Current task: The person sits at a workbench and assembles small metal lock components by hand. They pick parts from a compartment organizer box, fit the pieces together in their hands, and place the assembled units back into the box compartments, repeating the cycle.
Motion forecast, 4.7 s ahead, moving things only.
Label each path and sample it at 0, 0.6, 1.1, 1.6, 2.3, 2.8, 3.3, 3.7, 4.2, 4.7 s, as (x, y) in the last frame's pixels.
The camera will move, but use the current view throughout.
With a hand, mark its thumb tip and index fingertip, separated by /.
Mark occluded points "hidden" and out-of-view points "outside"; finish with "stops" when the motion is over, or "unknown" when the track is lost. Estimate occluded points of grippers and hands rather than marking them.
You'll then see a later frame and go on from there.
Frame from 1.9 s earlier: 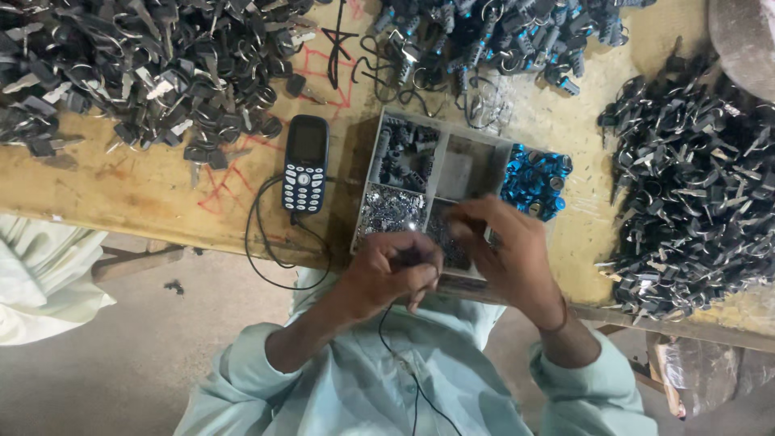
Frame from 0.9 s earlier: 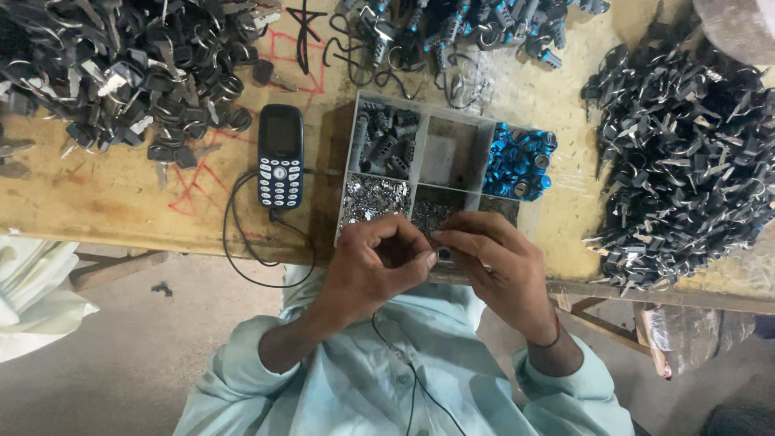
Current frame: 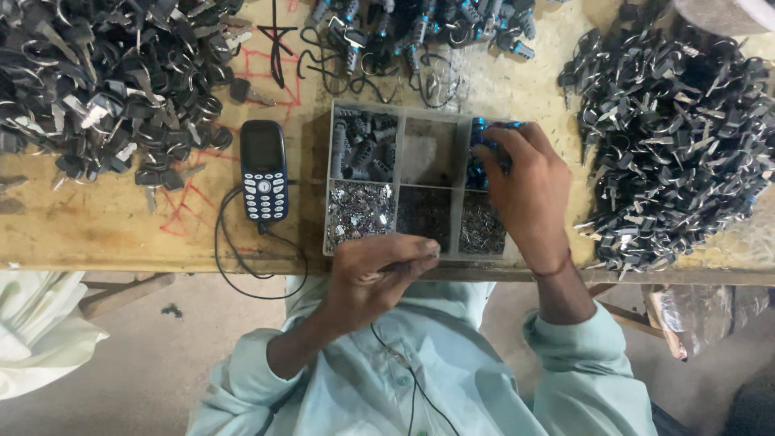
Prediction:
grey lock cylinder: (432, 254) hidden hidden hidden (427, 263) (421, 303) (397, 266) (402, 256) (386, 249) hidden
blue lock cap: hidden hidden hidden hidden (443, 264) (429, 308) (409, 271) (417, 263) (401, 253) (419, 266)
pair of black-headed keys on a ring: hidden hidden hidden hidden hidden hidden hidden (606, 141) (555, 196) hidden
left hand: (424, 266)/(424, 252) (393, 262)/(396, 255) (405, 260)/(409, 253) (403, 261)/(408, 251) (404, 285)/(422, 268) (429, 317)/(453, 290) (418, 284)/(426, 261) (427, 275)/(430, 250) (409, 257)/(417, 239) (408, 273)/(428, 248)
right hand: (476, 153)/(483, 143) (465, 149)/(472, 137) (479, 142)/(489, 127) (476, 144)/(479, 129) (459, 280)/(449, 253) (452, 313)/(449, 264) (599, 165)/(620, 165) (574, 152)/(609, 152) (541, 202)/(553, 180) (466, 274)/(456, 236)

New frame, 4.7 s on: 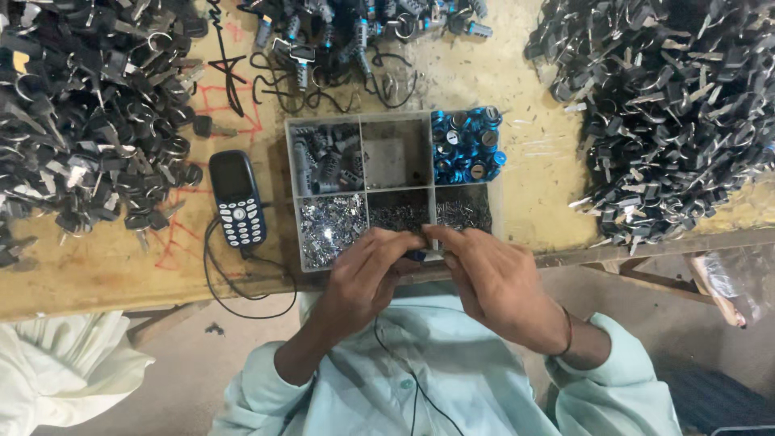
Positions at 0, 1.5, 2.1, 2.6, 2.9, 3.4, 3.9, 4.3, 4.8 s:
blue lock cap: (419, 256) (535, 166) stops
left hand: (404, 265)/(414, 242) (335, 255)/(325, 252) (381, 249)/(382, 234) (393, 262)/(397, 246) (392, 269)/(398, 257) (389, 266)/(390, 249) (389, 273)/(391, 260) (389, 273)/(393, 261) (384, 285)/(393, 273)
right hand: (453, 258)/(437, 229) (393, 245)/(398, 233) (414, 243)/(411, 246) (415, 261)/(413, 258) (413, 276)/(412, 259) (409, 261)/(409, 254) (413, 276)/(417, 267) (412, 274)/(414, 265) (408, 284)/(409, 277)

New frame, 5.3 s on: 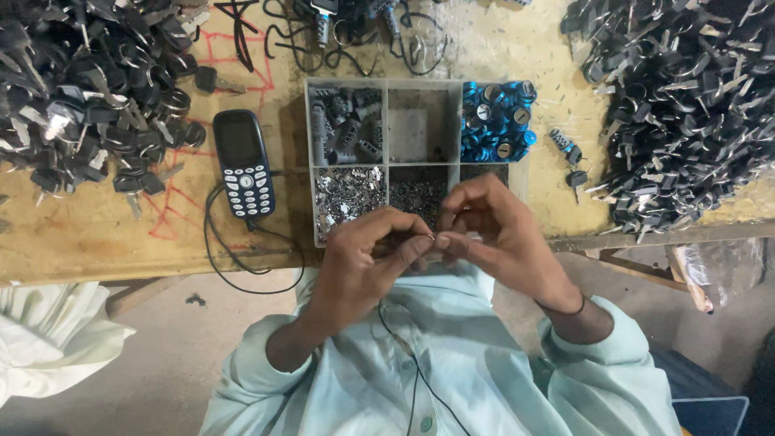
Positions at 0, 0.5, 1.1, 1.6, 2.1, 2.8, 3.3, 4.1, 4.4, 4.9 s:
grey lock cylinder: hidden hidden hidden hidden hidden hidden (420, 217) (435, 221) (430, 240) (430, 224)
left hand: (419, 245)/(422, 234) (425, 232)/(425, 227) (431, 232)/(435, 227) (432, 249)/(432, 242) (427, 246)/(441, 247) (406, 234)/(411, 230) (402, 230)/(402, 231) (430, 243)/(424, 226) (426, 245)/(429, 230) (423, 241)/(427, 228)
right hand: (444, 241)/(453, 208) (481, 208)/(491, 200) (445, 244)/(452, 233) (447, 250)/(444, 244) (458, 252)/(455, 245) (368, 131)/(372, 117) (430, 221)/(407, 202) (445, 238)/(436, 211) (489, 162)/(482, 150) (485, 146)/(483, 140)

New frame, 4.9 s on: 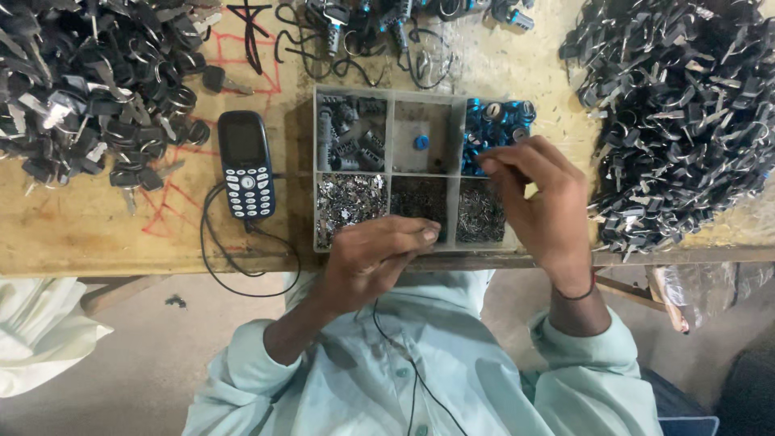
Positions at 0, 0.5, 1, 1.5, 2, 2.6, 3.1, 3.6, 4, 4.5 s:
grey lock cylinder: (554, 157) (554, 157) (554, 157) (555, 164) (445, 197) (446, 199) hidden hidden hidden hidden
blue lock cap: (563, 166) (563, 166) (563, 166) (564, 175) (449, 209) (446, 211) hidden hidden hidden hidden
pair of black-headed keys on a ring: (569, 186) (569, 186) (569, 186) (577, 197) (455, 242) (450, 250) hidden hidden hidden hidden
grey lock cylinder: (431, 233) (432, 244) (434, 255) (435, 243) hidden hidden hidden hidden hidden hidden
blue lock cap: (420, 143) (440, 193) (445, 256) (449, 246) hidden hidden hidden hidden hidden hidden
left hand: (423, 249)/(428, 236) (407, 245)/(421, 235) (423, 268)/(444, 241) (441, 252)/(451, 229) (432, 261)/(443, 237) (440, 269)/(435, 252) (356, 224)/(349, 227) (372, 240)/(365, 225) (411, 242)/(414, 229) (420, 248)/(431, 236)
right hand: (488, 159)/(486, 153) (445, 195)/(450, 180) (450, 262)/(455, 230) (571, 206)/(596, 192) (457, 262)/(485, 250) (424, 289)/(440, 221) (425, 235)/(425, 218) (424, 236)/(426, 221) (447, 237)/(444, 235) (449, 250)/(446, 245)

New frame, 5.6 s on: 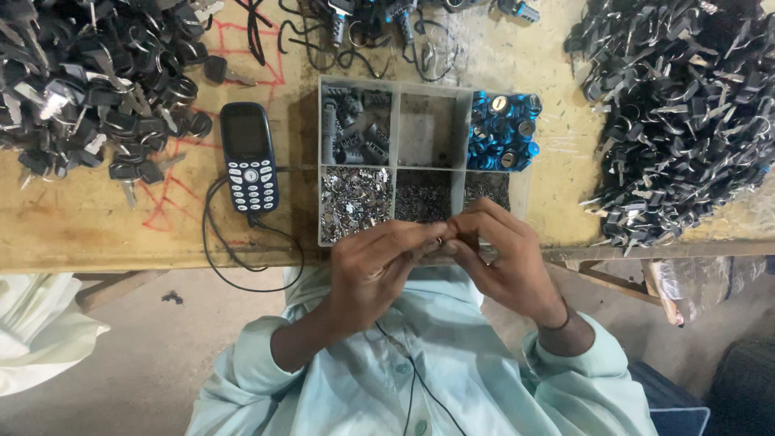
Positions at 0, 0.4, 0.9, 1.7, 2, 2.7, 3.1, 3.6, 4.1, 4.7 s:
grey lock cylinder: hidden hidden hidden hidden hidden (419, 223) (434, 238) (440, 241) (445, 243) (445, 233)
left hand: (425, 250)/(437, 222) (424, 243)/(429, 235) (437, 240)/(434, 232) (443, 256)/(447, 246) (425, 267)/(431, 256) (398, 233)/(398, 235) (424, 246)/(413, 248) (436, 249)/(423, 249) (436, 248)/(439, 233) (436, 244)/(438, 234)
right hand: (453, 242)/(454, 230) (473, 219)/(476, 211) (495, 216)/(498, 204) (453, 256)/(467, 244) (443, 277)/(446, 252) (421, 233)/(411, 205) (461, 237)/(429, 221) (483, 251)/(453, 227) (468, 223)/(458, 199) (505, 109)/(514, 104)

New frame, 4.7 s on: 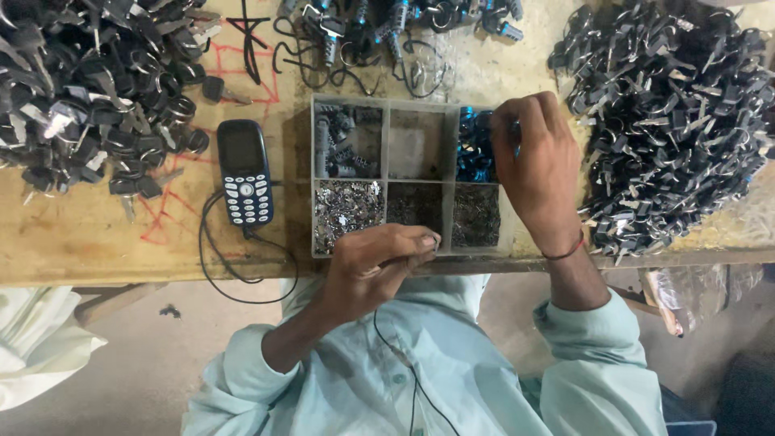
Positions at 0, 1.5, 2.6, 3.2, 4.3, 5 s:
blue lock cap: hidden (440, 257) (431, 241) (436, 251) (537, 177) (537, 177)
pair of black-headed keys on a ring: hidden hidden (591, 148) (464, 250) (552, 198) (552, 198)
left hand: (425, 255)/(426, 246) (430, 266)/(443, 243) (426, 249)/(437, 226) (413, 262)/(437, 233) (355, 230)/(344, 228) (366, 240)/(359, 230)
right hand: (490, 124)/(499, 119) (490, 223)/(480, 201) (580, 148)/(587, 141) (476, 249)/(478, 230) (410, 224)/(419, 216) (441, 220)/(437, 217)

